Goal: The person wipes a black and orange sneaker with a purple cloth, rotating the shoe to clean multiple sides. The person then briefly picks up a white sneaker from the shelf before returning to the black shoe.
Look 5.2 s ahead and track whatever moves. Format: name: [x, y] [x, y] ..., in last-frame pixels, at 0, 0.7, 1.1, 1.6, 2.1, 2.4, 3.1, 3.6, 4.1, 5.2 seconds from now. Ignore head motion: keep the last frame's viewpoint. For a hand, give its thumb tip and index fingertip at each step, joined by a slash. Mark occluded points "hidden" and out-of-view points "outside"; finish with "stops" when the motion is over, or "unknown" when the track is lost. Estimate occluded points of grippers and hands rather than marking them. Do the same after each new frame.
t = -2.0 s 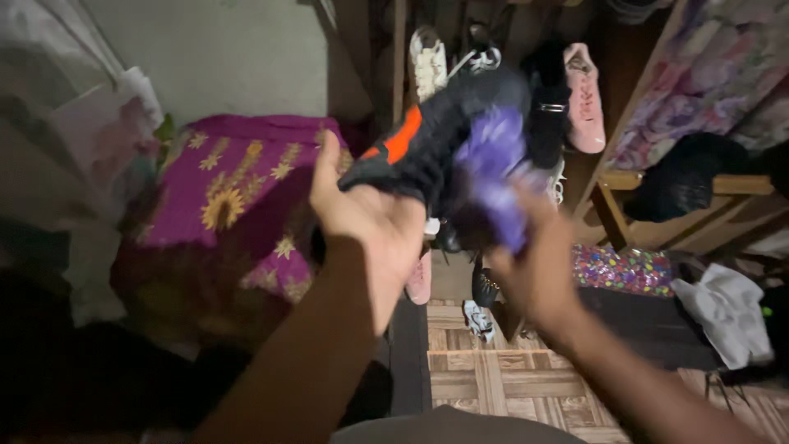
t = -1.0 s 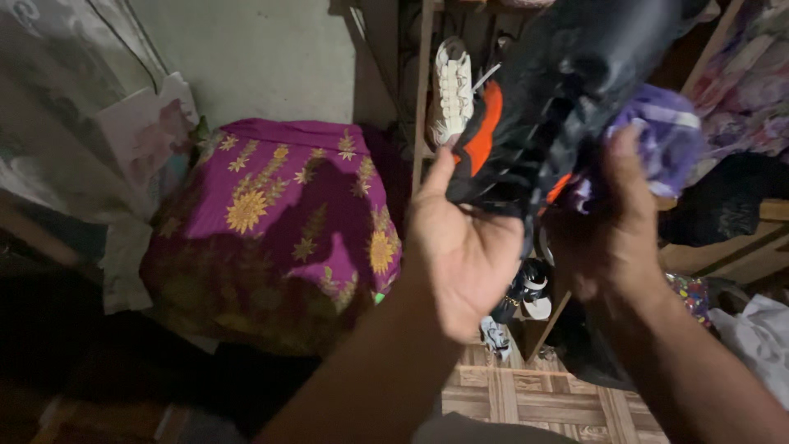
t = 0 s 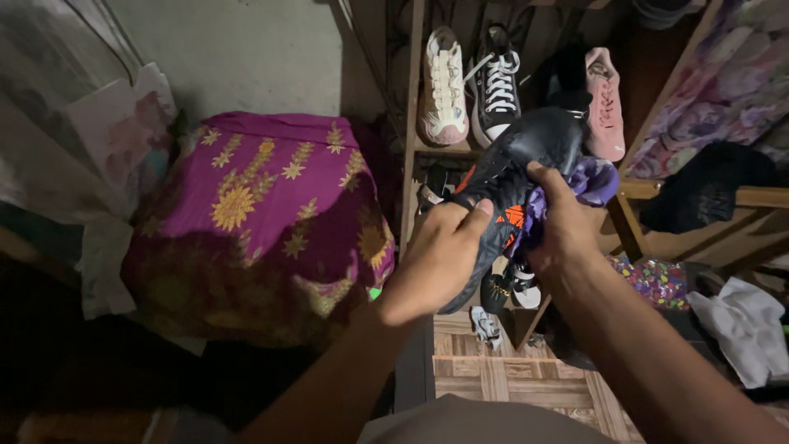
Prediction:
black and orange sneaker: [512, 191] [544, 201] [549, 163] [548, 160] [508, 167] [498, 188] [385, 188] [421, 227] [431, 219] [407, 211]
purple plaid cloth: [577, 187] [641, 190] [651, 155] [642, 160] [608, 162] [591, 176] [422, 245] [438, 124] [463, 100] [444, 220]
left hand: [490, 204]/[471, 240] [462, 208]/[453, 204] [526, 179]/[524, 219] [496, 188]/[500, 197] [444, 235]/[445, 241] [446, 237]/[435, 248] [385, 171]/[424, 203] [396, 149]/[412, 184] [417, 161]/[424, 181] [385, 152]/[433, 174]
right hand: [532, 165]/[526, 160] [592, 163]/[591, 171] [603, 128]/[621, 141] [583, 129]/[609, 129] [544, 142]/[579, 129] [531, 152]/[575, 141] [423, 283]/[427, 229] [443, 154]/[454, 122] [457, 105]/[479, 77] [441, 229]/[442, 206]

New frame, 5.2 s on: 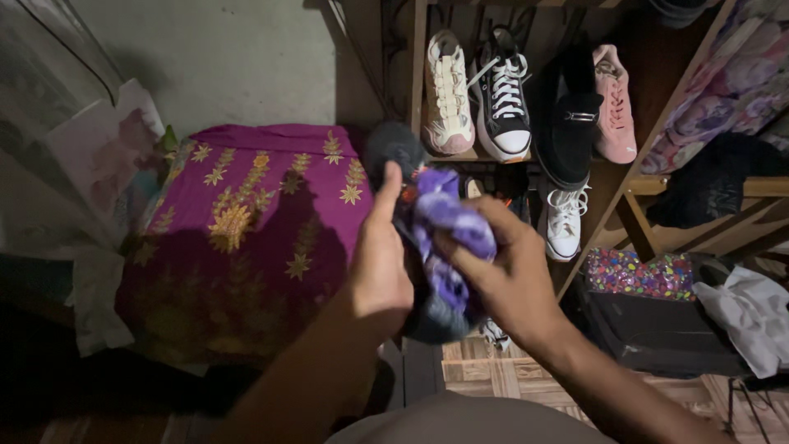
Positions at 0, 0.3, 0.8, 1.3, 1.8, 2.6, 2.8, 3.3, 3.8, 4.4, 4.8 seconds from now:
black and orange sneaker: [411, 228] [405, 208] [374, 198] [380, 209] [397, 215] [411, 285] [428, 294] [428, 312] [514, 319] [584, 313] [645, 310]
purple plaid cloth: [449, 234] [495, 249] [492, 229] [445, 282] [443, 166] [477, 290] [518, 293] [543, 357] [604, 412] [669, 381] [744, 389]
left hand: [385, 169]/[435, 188] [388, 184]/[431, 189] [356, 189]/[401, 198] [362, 185]/[406, 200] [436, 242]/[418, 253] [437, 322]/[413, 319] [429, 339]/[396, 328] [400, 333]/[392, 312] [461, 257]/[465, 238] [552, 276]/[557, 274] [588, 265]/[594, 265]
right hand: [447, 244]/[446, 220] [498, 214]/[473, 219] [484, 238]/[479, 194] [454, 313]/[428, 265] [450, 204]/[439, 164] [469, 296]/[442, 260] [482, 267]/[486, 250] [505, 338]/[493, 299] [581, 391]/[561, 370] [642, 370]/[625, 354] [726, 373]/[708, 358]

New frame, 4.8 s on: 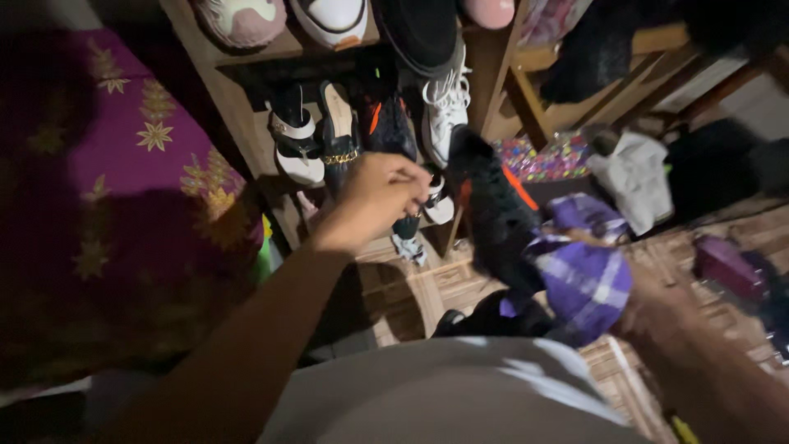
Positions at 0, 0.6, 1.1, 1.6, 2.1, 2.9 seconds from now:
black and orange sneaker: [496, 212] [512, 212] [512, 188] [476, 184] [420, 107] [404, 104]
purple plaid cloth: [579, 271] [601, 283] [599, 259] [543, 223] [444, 148] [456, 119]
white high-top sneaker: [445, 109] [400, 110] [411, 108] [403, 203] [296, 233] [253, 204]
left hand: [418, 184]/[426, 182] [426, 149]/[411, 166] [427, 144]/[424, 157] [396, 248]/[396, 254] [292, 290]/[302, 296] [258, 274]/[277, 269]
right hand: [564, 261]/[553, 246] [580, 283]/[574, 268] [598, 276]/[589, 263] [532, 220]/[511, 214] [448, 136]/[444, 151] [460, 99]/[455, 106]

